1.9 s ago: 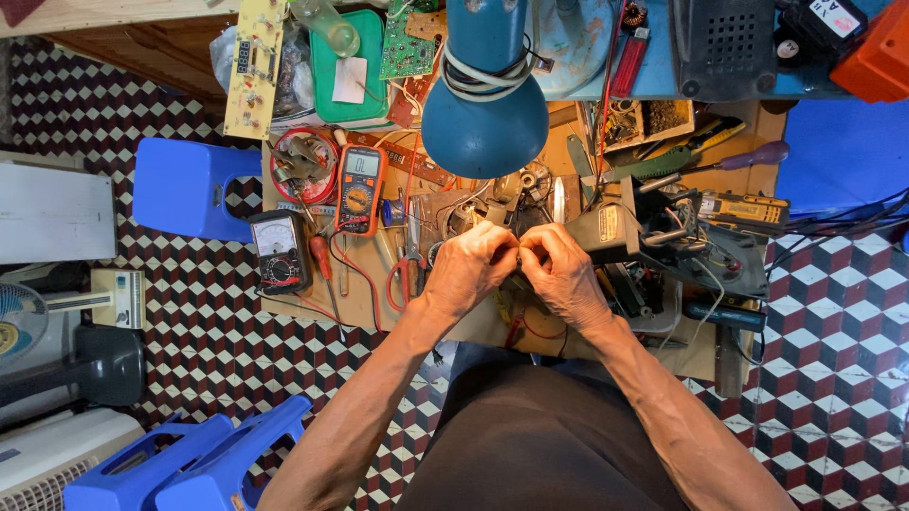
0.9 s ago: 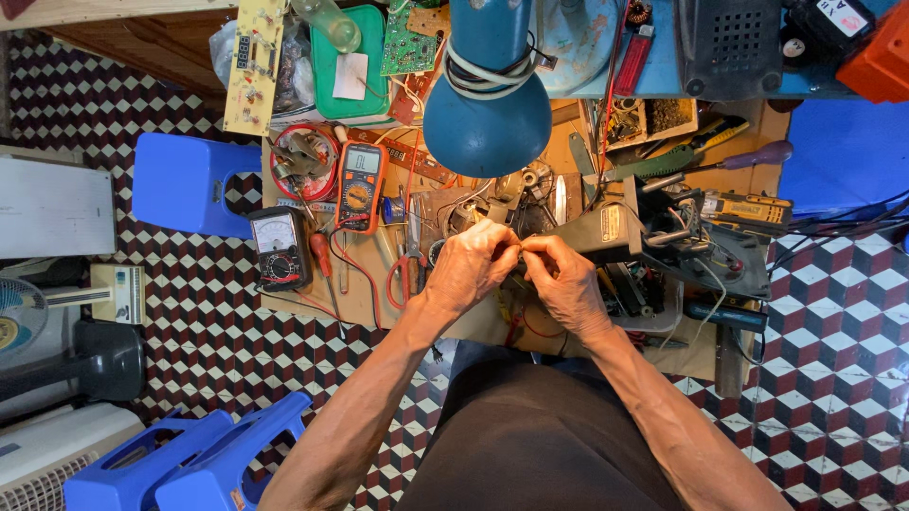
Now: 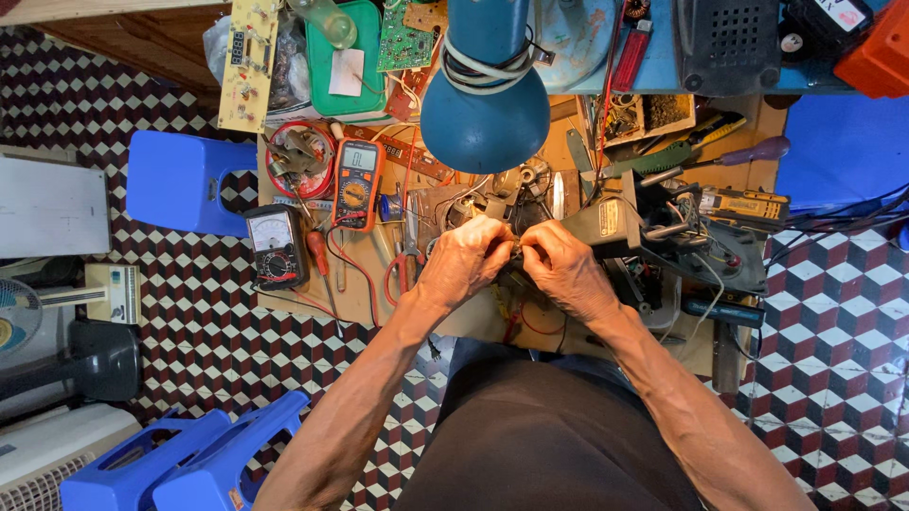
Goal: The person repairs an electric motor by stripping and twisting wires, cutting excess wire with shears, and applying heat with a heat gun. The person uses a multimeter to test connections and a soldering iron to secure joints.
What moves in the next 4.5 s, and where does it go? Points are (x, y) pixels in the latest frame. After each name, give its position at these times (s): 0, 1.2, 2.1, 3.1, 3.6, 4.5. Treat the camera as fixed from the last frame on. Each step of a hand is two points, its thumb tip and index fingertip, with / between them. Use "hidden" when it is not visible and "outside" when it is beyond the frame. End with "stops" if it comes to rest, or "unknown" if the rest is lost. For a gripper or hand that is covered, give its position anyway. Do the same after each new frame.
right hand: (525, 249)/(525, 241) (521, 247)/(519, 241) (533, 230)/(522, 238) (530, 241)/(525, 237) stops

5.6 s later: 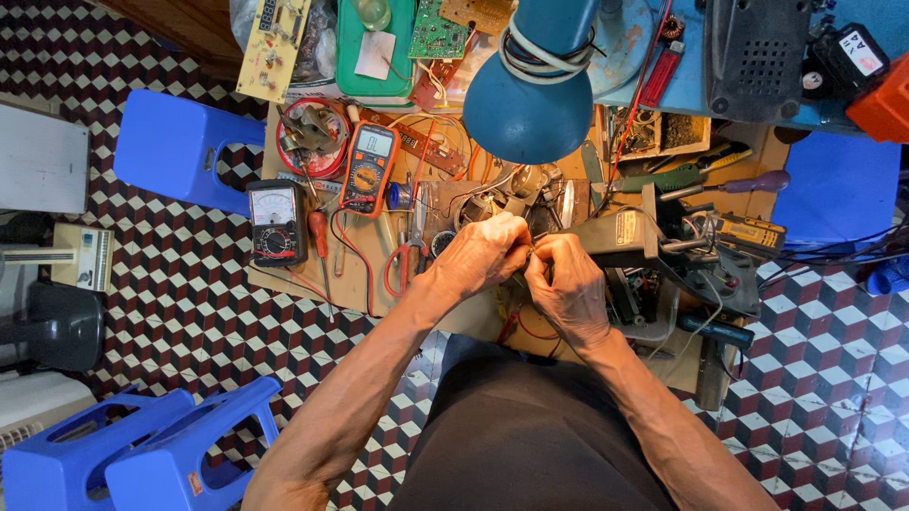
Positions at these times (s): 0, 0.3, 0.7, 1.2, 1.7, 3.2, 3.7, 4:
bunch of red and yellow motor wires: (531, 246) (535, 252) (529, 249) (507, 249) (539, 251) (553, 265) (511, 250) (511, 250)
left hand: (523, 248)/(519, 242) (521, 252)/(521, 241) (512, 253)/(519, 235) (454, 247)/(459, 233) (528, 256)/(528, 246) (532, 279)/(542, 265) (451, 285)/(443, 281) (463, 311)/(452, 314)
right hand: (538, 256)/(546, 253) (567, 275)/(578, 263) (579, 292)/(585, 269) (572, 310)/(575, 291) (552, 327)/(556, 316) (531, 371)/(535, 362) (610, 356)/(610, 352) (611, 349)/(606, 349)

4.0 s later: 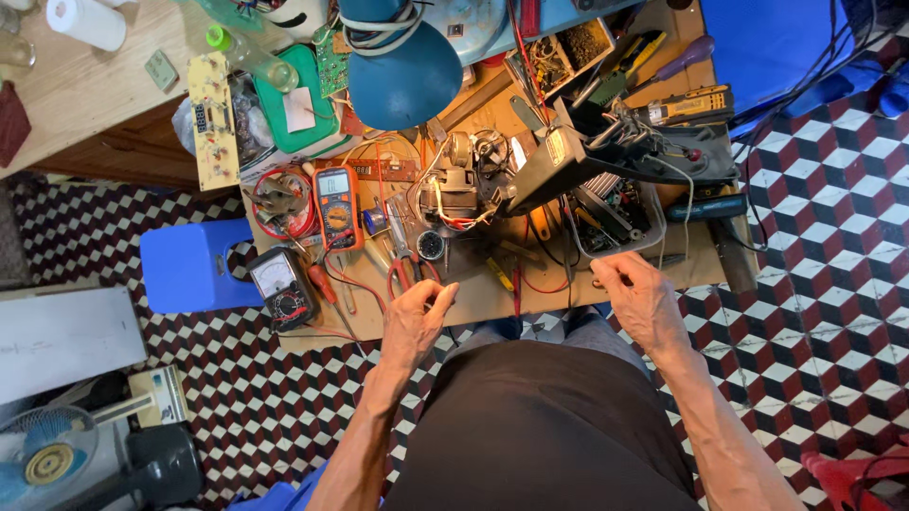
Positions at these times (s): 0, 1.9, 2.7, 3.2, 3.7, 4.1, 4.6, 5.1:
orange soldering gun: hidden hidden (709, 315) (706, 328) (627, 300) (530, 289) (530, 302) (619, 353)
left hand: (452, 290)/(445, 299) (455, 293)/(453, 289) (490, 260)/(491, 233) (510, 235)/(511, 214) (452, 277)/(449, 270) (424, 270)/(426, 270) (438, 239)/(437, 227) (471, 259)/(455, 228)
right hand: (600, 267)/(599, 269) (671, 59)/outside (666, 321)/(675, 295) (659, 355)/(665, 334) (615, 340)/(615, 322) (507, 310)/(510, 304) (500, 317)/(505, 311) (576, 359)/(585, 347)

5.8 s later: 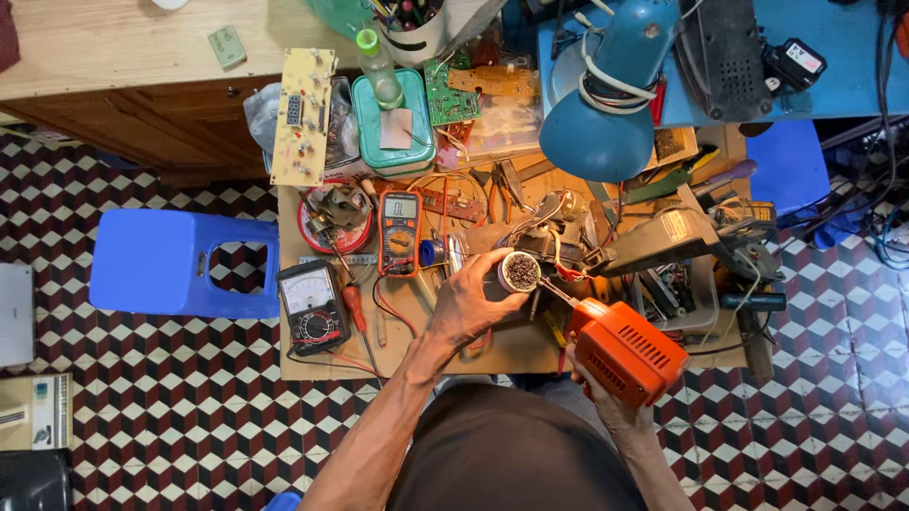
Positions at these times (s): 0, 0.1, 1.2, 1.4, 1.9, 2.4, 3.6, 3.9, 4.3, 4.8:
orange soldering gun: (625, 352) (621, 354) (627, 379) (628, 377) (630, 380) (633, 379) (670, 440) (659, 437) (646, 436) (602, 439)
small round flux tin: (518, 273) (521, 272) (537, 287) (537, 288) (536, 287) (535, 288) (526, 317) (526, 317) (526, 317) hidden
bunch of red and yellow motor wires: (571, 273) (571, 273) (571, 273) (571, 273) (571, 273) (571, 273) (571, 273) (571, 273) (571, 273) (586, 308)
left hand: (524, 295)/(511, 246) (525, 298)/(513, 248) (538, 312)/(527, 263) (541, 312)/(531, 260) (541, 313)/(529, 262) (541, 314)/(530, 262) (486, 331)/(489, 323) (492, 319)/(491, 309) (538, 318)/(537, 315) (549, 320)/(544, 314)
right hand: (573, 357)/(581, 340) (573, 359)/(581, 337) (575, 383)/(587, 356) (574, 382)/(588, 354) (573, 385)/(590, 356) (571, 385)/(588, 358) (608, 421)/(607, 420) (604, 411)/(600, 417) (585, 407)/(586, 397) (554, 420)/(561, 406)

